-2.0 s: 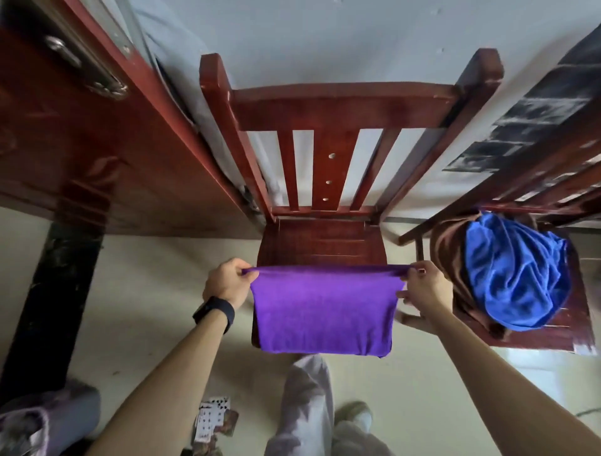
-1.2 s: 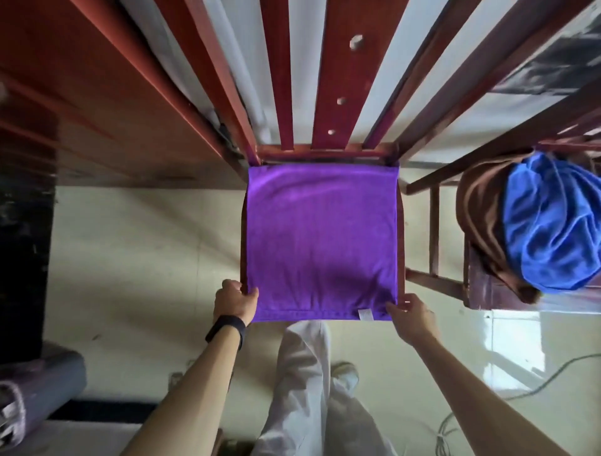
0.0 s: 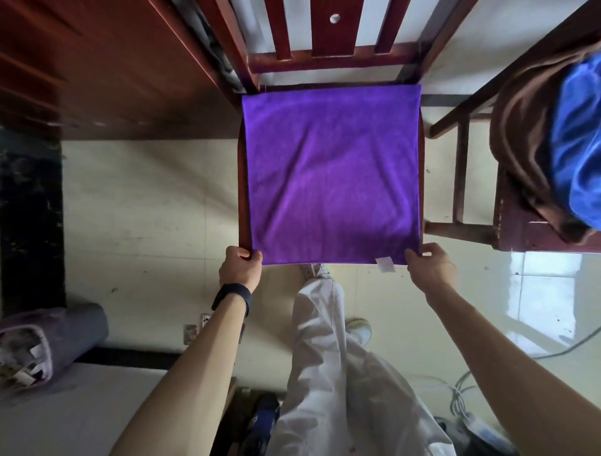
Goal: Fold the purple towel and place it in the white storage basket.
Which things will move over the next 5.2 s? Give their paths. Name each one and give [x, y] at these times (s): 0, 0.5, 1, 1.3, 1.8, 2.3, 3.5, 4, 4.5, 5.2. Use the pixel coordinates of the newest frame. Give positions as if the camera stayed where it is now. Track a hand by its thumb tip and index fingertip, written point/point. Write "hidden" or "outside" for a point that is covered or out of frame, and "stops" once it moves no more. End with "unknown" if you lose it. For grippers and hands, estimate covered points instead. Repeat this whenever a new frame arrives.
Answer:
purple towel: [333, 176] [334, 175] [361, 280] outside [484, 410] [357, 166] [332, 211] [331, 189] [332, 192] [333, 194]
left hand: [255, 250]/[248, 255] [256, 245]/[251, 252] [188, 259]/[180, 253] [49, 361]/[51, 286] unknown
right hand: [409, 250]/[415, 252] [411, 253]/[418, 260] [584, 257]/[586, 247] unknown

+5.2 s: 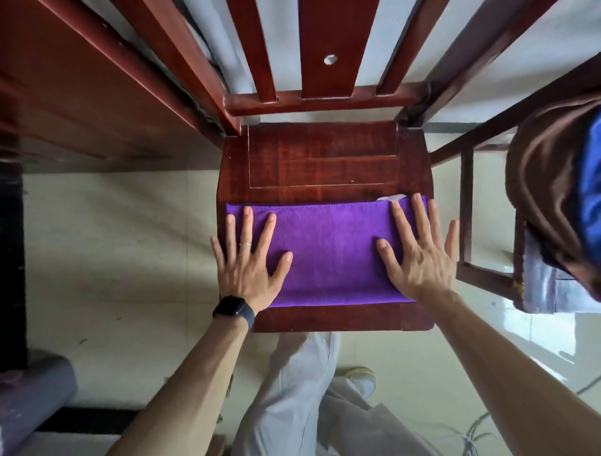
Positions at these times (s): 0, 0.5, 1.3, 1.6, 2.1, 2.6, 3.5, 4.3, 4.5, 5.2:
purple towel: [331, 254] [360, 252] [357, 251] [361, 294] [364, 295] [355, 253] [355, 247] [354, 250] [358, 251] outside
left hand: [286, 256]/[268, 218] [361, 203]/[404, 185] [309, 338]/[294, 335] [303, 377]/[314, 371] [300, 341]/[296, 332] [304, 207]/[303, 221] [342, 256]/[337, 216] [316, 239]/[299, 236] [319, 238]/[315, 238] outside
right hand: [382, 241]/[399, 205] [372, 359]/[391, 331] [399, 342]/[407, 344] [417, 386]/[411, 386] [425, 365]/[427, 356] [413, 211]/[414, 212] [365, 248]/[379, 215] [392, 246]/[407, 239] [393, 250]/[400, 248] unknown

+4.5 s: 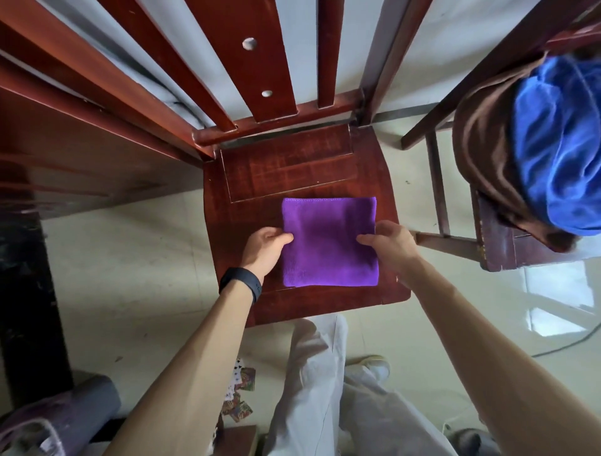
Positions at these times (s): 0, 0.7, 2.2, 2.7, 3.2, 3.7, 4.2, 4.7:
purple towel: [330, 242] hidden hidden hidden hidden hidden outside outside
left hand: [294, 236]/[292, 236] outside unknown
right hand: [359, 235]/[365, 233] outside unknown

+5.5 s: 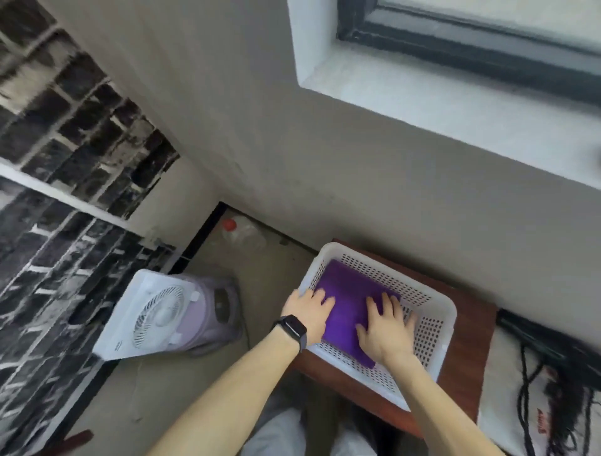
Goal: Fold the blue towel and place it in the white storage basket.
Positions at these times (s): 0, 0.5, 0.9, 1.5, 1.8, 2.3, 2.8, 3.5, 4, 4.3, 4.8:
purple towel: [349, 306] [268, 452] hidden hidden hidden hidden hidden hidden hidden hidden hidden
left hand: [325, 319]/[333, 290] outside outside unknown
right hand: [357, 320]/[368, 298] outside unknown

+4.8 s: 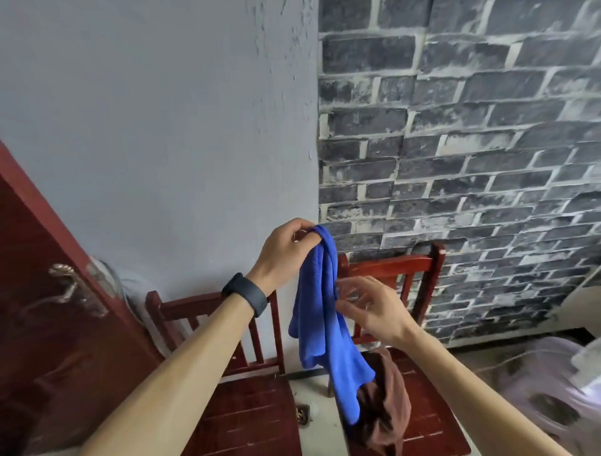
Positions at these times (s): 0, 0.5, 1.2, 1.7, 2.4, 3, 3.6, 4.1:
blue towel: [323, 320] [218, 357] [287, 382] [300, 369] [243, 376] [202, 327] [206, 318] [211, 331]
left hand: [317, 234]/[323, 234] [202, 306]/[195, 315] [287, 322]/[286, 329] [278, 306]/[287, 318] [183, 336]/[185, 328] [101, 298]/[106, 302] [96, 282]/[98, 279] [114, 330]/[113, 312]
right hand: [340, 307]/[335, 289] [264, 317]/[258, 310] [327, 365]/[330, 368] [356, 366]/[357, 373] [299, 331]/[295, 345] [273, 276]/[274, 279] [271, 258]/[271, 254] [266, 310]/[267, 292]

